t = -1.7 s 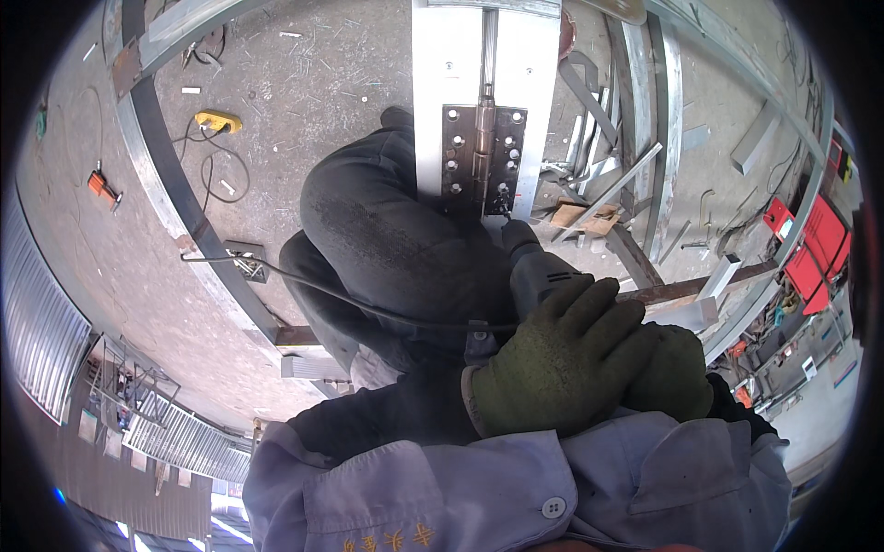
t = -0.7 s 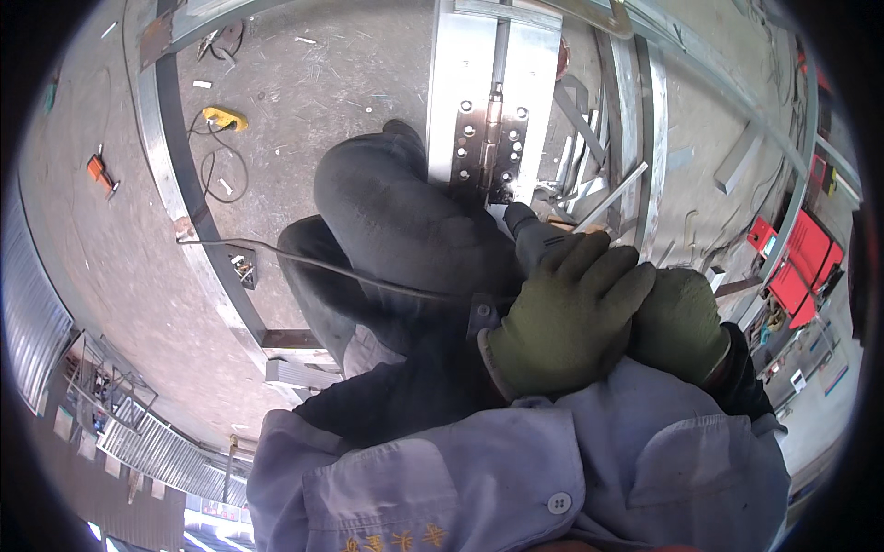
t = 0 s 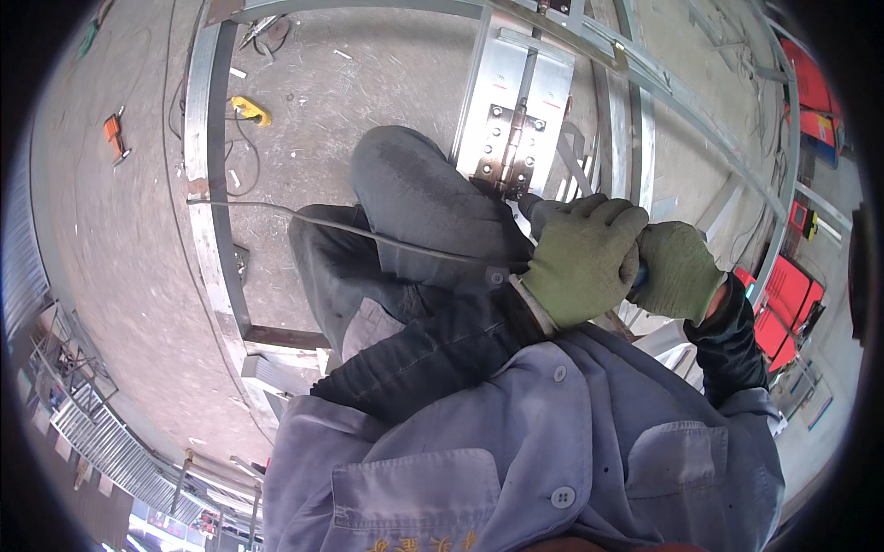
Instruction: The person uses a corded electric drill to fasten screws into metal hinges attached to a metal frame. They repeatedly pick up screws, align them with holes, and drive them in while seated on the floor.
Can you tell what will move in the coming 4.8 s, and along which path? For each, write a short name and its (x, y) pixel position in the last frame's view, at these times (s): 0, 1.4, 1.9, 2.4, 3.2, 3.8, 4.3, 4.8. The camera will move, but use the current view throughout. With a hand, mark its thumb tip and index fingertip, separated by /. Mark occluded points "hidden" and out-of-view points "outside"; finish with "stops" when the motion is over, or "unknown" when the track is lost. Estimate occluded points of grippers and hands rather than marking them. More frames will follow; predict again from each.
blue-grey corded electric drill: (555, 221) (583, 234) (579, 237) (580, 238) (577, 242) (575, 250) (647, 194) (622, 195)
left hand: (625, 246)/(638, 214) (521, 141)/(454, 101) (523, 138)/(460, 117) (534, 128)/(465, 109) (528, 130)/(463, 109) (514, 140)/(449, 109) (508, 159)/(451, 127) (506, 160)/(449, 126)
right hand: (616, 290)/(626, 256) (618, 278)/(603, 209) (621, 285)/(603, 209) (622, 281)/(604, 209) (617, 284)/(604, 217) (621, 283)/(612, 230) (648, 238)/(634, 221) (637, 234)/(614, 224)

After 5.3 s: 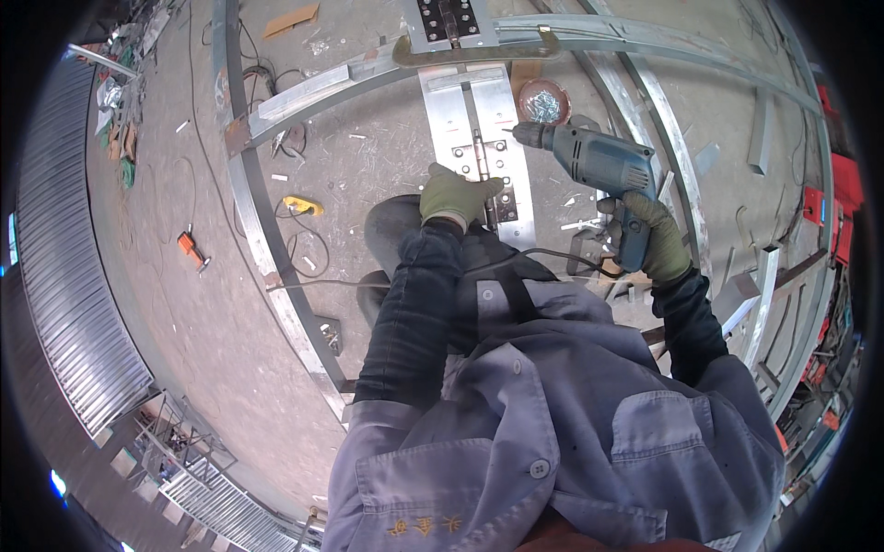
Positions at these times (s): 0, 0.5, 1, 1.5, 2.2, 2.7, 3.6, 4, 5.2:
blue-grey corded electric drill: (601, 160) (598, 159) (579, 149) (434, 231) (481, 202) (627, 149) (634, 150) (628, 158) (512, 231)
square metal box of screws: hidden hidden hidden (436, 400) (320, 365) (447, 78) (459, 65) stops
left hand: (497, 186)/(444, 177) (500, 186)/(444, 176) (413, 185)/(377, 172) (408, 419)/(412, 428) (338, 382)/(335, 384) (421, 90)/(414, 109) (477, 74)/(473, 70) (476, 69)/(471, 66) (344, 231)/(348, 219)
right hand: (624, 196)/(602, 200) (620, 190)/(604, 187) (621, 182)/(591, 191) (487, 233)/(471, 250) (528, 225)/(499, 240) (659, 198)/(629, 184) (667, 201)/(631, 185) (660, 210)/(622, 193) (572, 293)/(536, 252)

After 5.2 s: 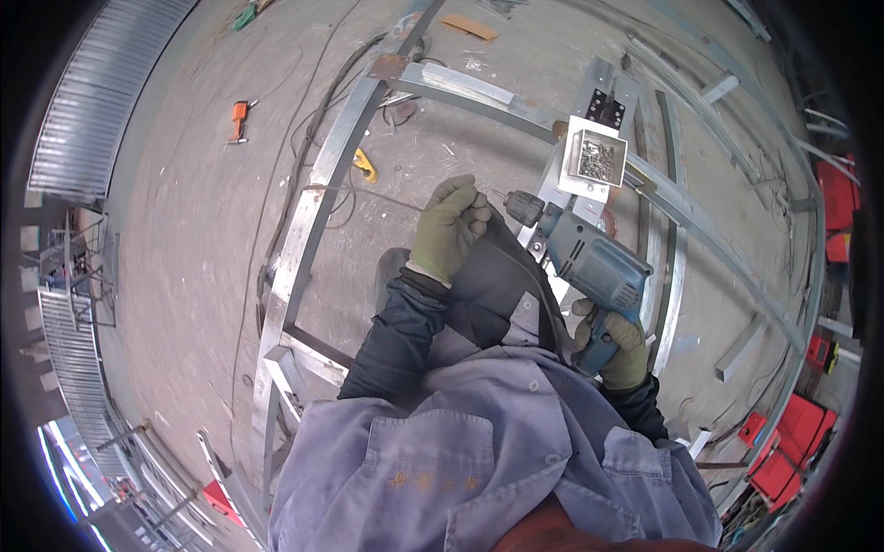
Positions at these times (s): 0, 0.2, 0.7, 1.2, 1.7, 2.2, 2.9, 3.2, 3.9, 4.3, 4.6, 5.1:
blue-grey corded electric drill: (594, 262) (587, 264) (579, 268) (579, 272) (603, 284) (633, 291) (614, 282) (616, 280) (606, 237) (607, 237) (609, 242) (608, 233)
small silver screw: hidden (475, 201) (465, 209) (466, 216) (512, 214) hidden hidden hidden (581, 221) (582, 228) (583, 234) (581, 227)
left hand: (465, 188)/(472, 184) (454, 192)/(464, 193) (449, 193)/(470, 209) (452, 195)/(465, 222) (505, 188)/(516, 215) (585, 246)/(591, 249) (573, 268)/(581, 259) (574, 266)/(581, 259) (671, 255)/(668, 227) (665, 244)/(665, 222) (666, 245)/(667, 213) (665, 234)/(667, 206)
right hand: (616, 318)/(592, 290) (609, 321)/(586, 293) (602, 325)/(580, 295) (595, 330)/(578, 304) (602, 335)/(599, 310) (628, 333)/(633, 314) (614, 321)/(637, 282) (615, 319)/(638, 278) (629, 312)/(638, 288) (639, 315)/(644, 295) (642, 326)/(647, 306) (648, 307)/(652, 290)

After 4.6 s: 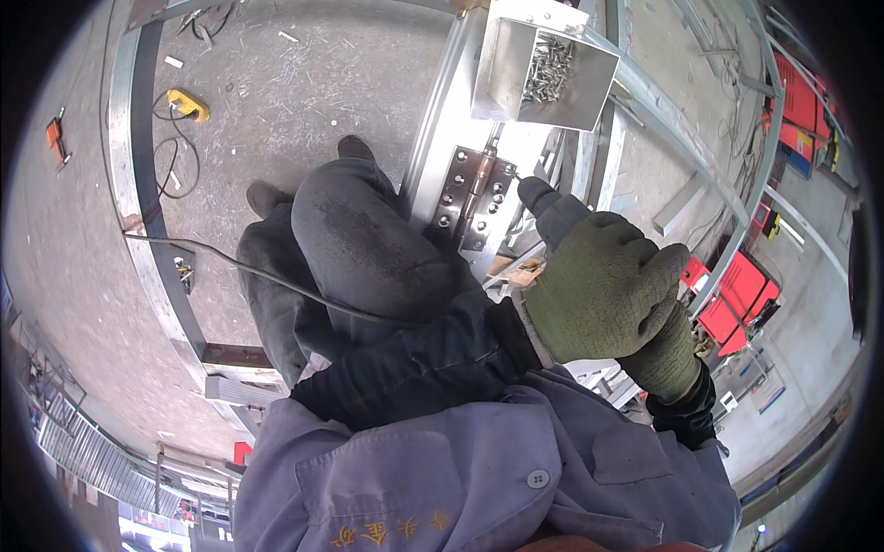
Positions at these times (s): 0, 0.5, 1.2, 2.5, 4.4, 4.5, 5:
blue-grey corded electric drill: (564, 219) (565, 214) (548, 248) (557, 269) stops
small silver screw: (514, 174) (514, 174) (510, 176) (504, 201) hidden hidden hidden
left hand: (662, 291)/(682, 254) (666, 273)/(685, 241) (633, 336)/(657, 288) (662, 334)/(679, 283) (668, 329)/(676, 275) (666, 328)/(676, 284) (670, 322)/(675, 264)
right hand: (600, 335)/(609, 306) (612, 328)/(620, 297) (579, 348)/(585, 300) (579, 365)/(582, 320) (594, 364)/(598, 324) (595, 364)/(599, 324) (600, 359)/(604, 319)

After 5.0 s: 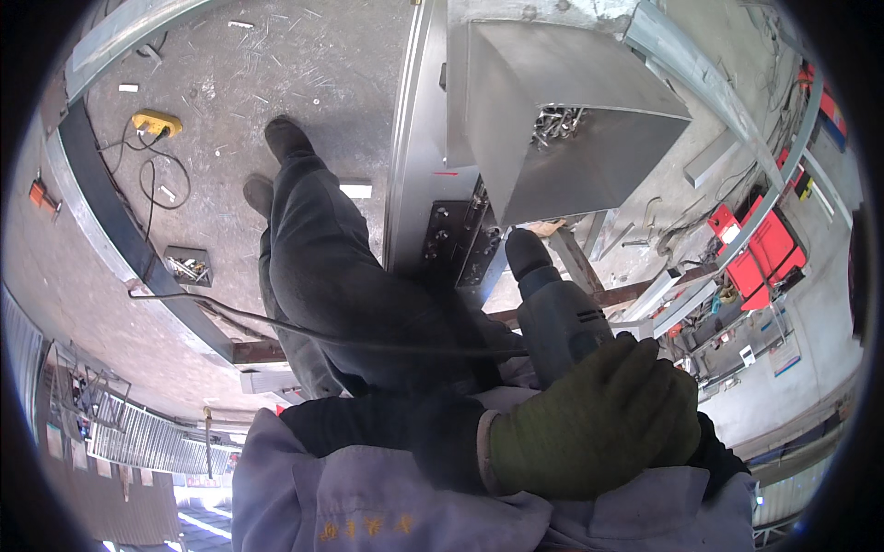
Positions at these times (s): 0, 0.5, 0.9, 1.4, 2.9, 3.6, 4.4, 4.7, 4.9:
blue-grey corded electric drill: (564, 326) (563, 307) (552, 287) (588, 310) (563, 308) (586, 299) (581, 317) (589, 330) (597, 360)
small silver screw: hidden hidden hidden hidden hidden outside (509, 545) (502, 525) (497, 512)
left hand: (647, 436)/(676, 381) (639, 430)/(672, 383) (632, 385)/(666, 377) (506, 263)/(482, 211) (548, 82)/(531, 66) outside outside outside (478, 513)/(496, 509)
right hand: (594, 400)/(603, 366) (606, 388)/(617, 355) (598, 372)/(614, 338) (596, 352)/(614, 294) (581, 340)/(596, 296) (589, 339)/(607, 284) (592, 359)/(615, 302) (594, 370)/(612, 320) (604, 389)/(629, 344)

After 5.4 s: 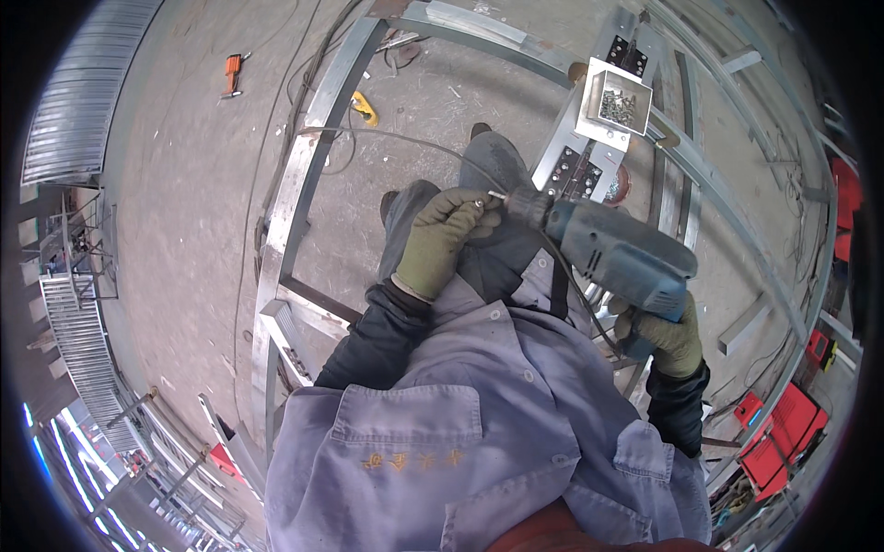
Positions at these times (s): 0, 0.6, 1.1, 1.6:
blue-grey corded electric drill: (620, 257) (614, 260) (614, 259) (648, 260)
small silver screw: (478, 204) (487, 206) (487, 207) (545, 182)
left hand: (471, 205)/(486, 201) (478, 207)/(491, 201) (480, 212)/(490, 203) (536, 184)/(545, 180)

